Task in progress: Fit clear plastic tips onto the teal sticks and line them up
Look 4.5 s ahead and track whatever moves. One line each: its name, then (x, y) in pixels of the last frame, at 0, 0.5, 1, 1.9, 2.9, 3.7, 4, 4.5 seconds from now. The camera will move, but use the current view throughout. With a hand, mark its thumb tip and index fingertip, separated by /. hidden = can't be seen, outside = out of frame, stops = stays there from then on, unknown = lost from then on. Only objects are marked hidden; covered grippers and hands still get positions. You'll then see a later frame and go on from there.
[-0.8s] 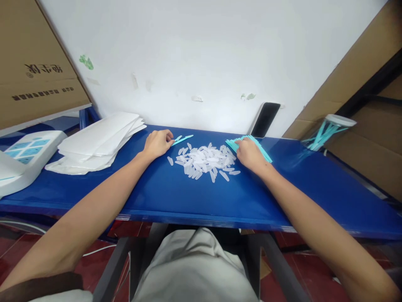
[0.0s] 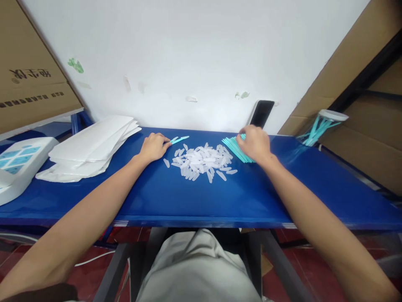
teal stick: (178, 140) (180, 139) (188, 121) (227, 138) (203, 146) (204, 149) (202, 148) (212, 136)
teal stick: (171, 141) (173, 140) (178, 125) (193, 134) (193, 146) hidden hidden hidden
clear plastic tip: hidden hidden hidden hidden (189, 145) (190, 148) (189, 148) (179, 142)
left hand: (171, 143)/(171, 143) (169, 142)/(170, 143) (175, 131)/(178, 129) (193, 139)/(196, 136) (196, 148)/(192, 152) (196, 147)/(187, 157) (195, 146)/(185, 157) (177, 136)/(176, 149)
right hand: (242, 134)/(241, 134) (249, 122)/(268, 118) (246, 120)/(263, 111) (216, 138)/(207, 148) (202, 148)/(202, 154) (199, 151)/(197, 153) (199, 151)/(197, 153) (213, 139)/(211, 140)

